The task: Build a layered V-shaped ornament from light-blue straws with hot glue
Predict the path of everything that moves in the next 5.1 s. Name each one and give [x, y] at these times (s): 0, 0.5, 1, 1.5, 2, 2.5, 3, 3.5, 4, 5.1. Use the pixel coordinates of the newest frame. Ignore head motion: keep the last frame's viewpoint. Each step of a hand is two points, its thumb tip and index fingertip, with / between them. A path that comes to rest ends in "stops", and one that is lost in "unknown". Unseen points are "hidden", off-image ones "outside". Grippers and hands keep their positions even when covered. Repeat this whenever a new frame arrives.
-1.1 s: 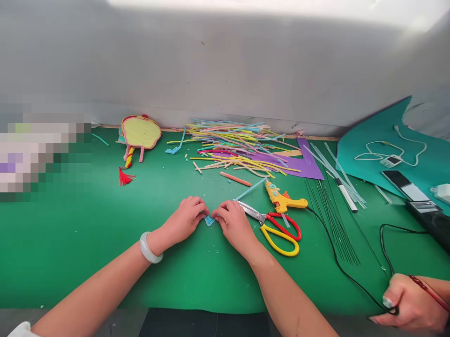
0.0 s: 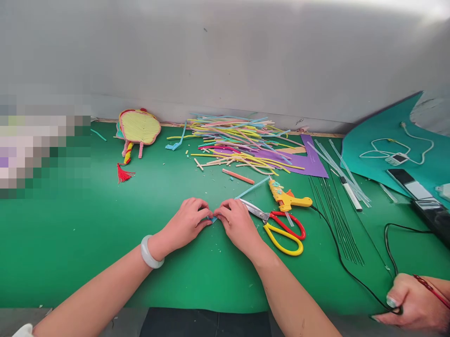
long bent light-blue straw: [243, 195] [241, 194] [240, 195] [240, 194] [239, 194] [237, 193] [236, 194] [236, 194] [235, 194] [231, 198]
small layered light-blue V-shaped straw piece: [213, 219] [214, 218] [213, 218] [211, 217] [212, 219] [212, 218] [210, 220] [210, 219] [212, 220] [202, 233]
left hand: [209, 220]/[212, 218] [210, 218]/[212, 220] [210, 218]/[212, 219] [197, 215]/[210, 209] [207, 236]/[217, 216] [212, 242]/[217, 219] [202, 227]/[211, 216] [204, 230]/[213, 213] [213, 247]/[219, 220] [197, 210]/[200, 210]
right hand: [219, 213]/[214, 215] [220, 214]/[213, 216] [219, 217]/[214, 216] [221, 215]/[213, 216] [222, 215]/[214, 214] [224, 210]/[217, 210] [223, 212]/[218, 212] [222, 213]/[218, 213] [218, 216]/[216, 216] [299, 206]/[287, 192]

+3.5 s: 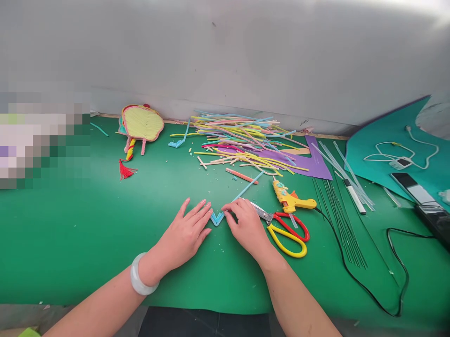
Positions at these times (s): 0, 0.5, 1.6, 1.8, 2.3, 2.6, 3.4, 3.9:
yellow hot glue gun: [289, 200] [289, 200] [287, 200] [287, 199] [340, 207] [282, 225] [230, 194] [225, 197]
long bent light-blue straw: [240, 194] [239, 194] [236, 198] [236, 198] [236, 198] [236, 198] [242, 189] [232, 187]
small layered light-blue V-shaped straw piece: [217, 219] [218, 219] [211, 234] stops
left hand: [208, 229]/[217, 213] [216, 246]/[223, 219] [201, 208]/[204, 209] [206, 208]/[210, 210] [209, 215]/[212, 214] [209, 218]/[212, 217] [206, 216]/[206, 214] [209, 219]/[210, 216]
right hand: [226, 212]/[222, 212] [222, 215]/[220, 216] [303, 208]/[291, 193] [301, 206]/[289, 192] [317, 210]/[320, 206] [265, 230]/[257, 224] [229, 201]/[232, 199] [228, 206]/[231, 201]

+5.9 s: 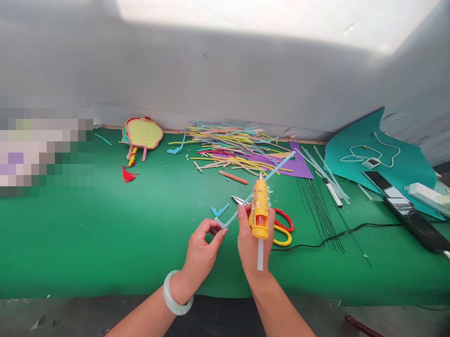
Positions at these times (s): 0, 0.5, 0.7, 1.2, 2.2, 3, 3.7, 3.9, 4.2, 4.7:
yellow hot glue gun: [261, 210] [259, 210] [277, 222] [242, 245] stops
long bent light-blue straw: [253, 194] [248, 202] [247, 199] [268, 206] [273, 209] [273, 207] [268, 202] [270, 204] [269, 201] [267, 201]
left hand: [225, 229]/[222, 233] [216, 226]/[214, 230] [210, 224]/[209, 227] [209, 226]/[209, 230] [209, 226]/[209, 231] [208, 226]/[208, 229] stops
right hand: [242, 206]/[252, 208] [239, 208]/[251, 210] [257, 223]/[258, 218] [233, 250]/[224, 259] [230, 242]/[229, 265] [230, 243]/[231, 269] [230, 242]/[235, 272] [230, 242]/[236, 273] stops

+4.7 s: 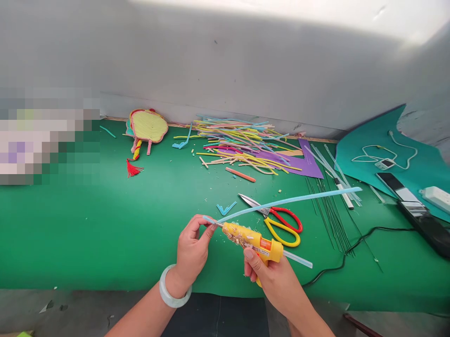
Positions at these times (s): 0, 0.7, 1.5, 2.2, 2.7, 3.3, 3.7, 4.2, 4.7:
yellow hot glue gun: [254, 243] [255, 246] [260, 247] [266, 247] [270, 246] [273, 246] [301, 233] [278, 199] [289, 189]
long bent light-blue straw: [281, 202] [273, 198] [265, 198] [262, 200] [263, 201] [259, 196] [248, 183] [245, 183] [245, 185]
right hand: [242, 244]/[248, 277] [244, 246]/[250, 273] [246, 247]/[250, 267] [250, 247]/[258, 268] [254, 248]/[257, 265] [255, 247]/[257, 260] [277, 237]/[276, 229] [273, 207]/[279, 201] [290, 196]/[291, 186]

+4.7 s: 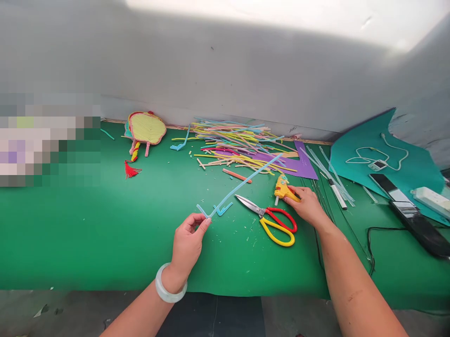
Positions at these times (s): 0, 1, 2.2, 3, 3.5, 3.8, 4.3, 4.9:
long bent light-blue straw: [240, 185] [244, 197] [245, 196] [245, 195] [246, 194] [242, 196] [247, 199] [250, 201]
left hand: [210, 218]/[207, 220] [224, 225]/[219, 230] [216, 216]/[225, 204] [219, 217]/[227, 208] stops
right hand: [285, 197]/[287, 187] [234, 202]/[237, 209] [235, 200]/[236, 206] [236, 201]/[236, 205] [237, 201]/[237, 204] [237, 202]/[238, 204] [235, 205]/[234, 206] [237, 207]/[234, 205]

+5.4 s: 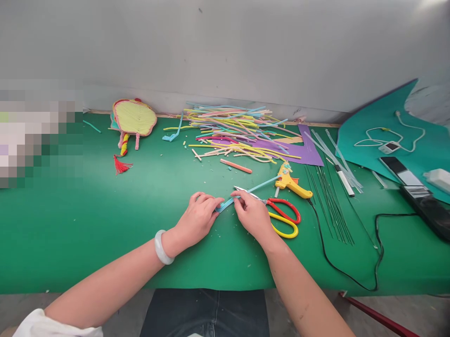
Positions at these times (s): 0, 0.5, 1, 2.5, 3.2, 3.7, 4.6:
left hand: [215, 211]/[225, 203] [216, 210]/[225, 202] [215, 210]/[225, 203] [211, 203]/[217, 206] [212, 205]/[216, 208] [217, 214]/[217, 208] [218, 212]/[216, 212]

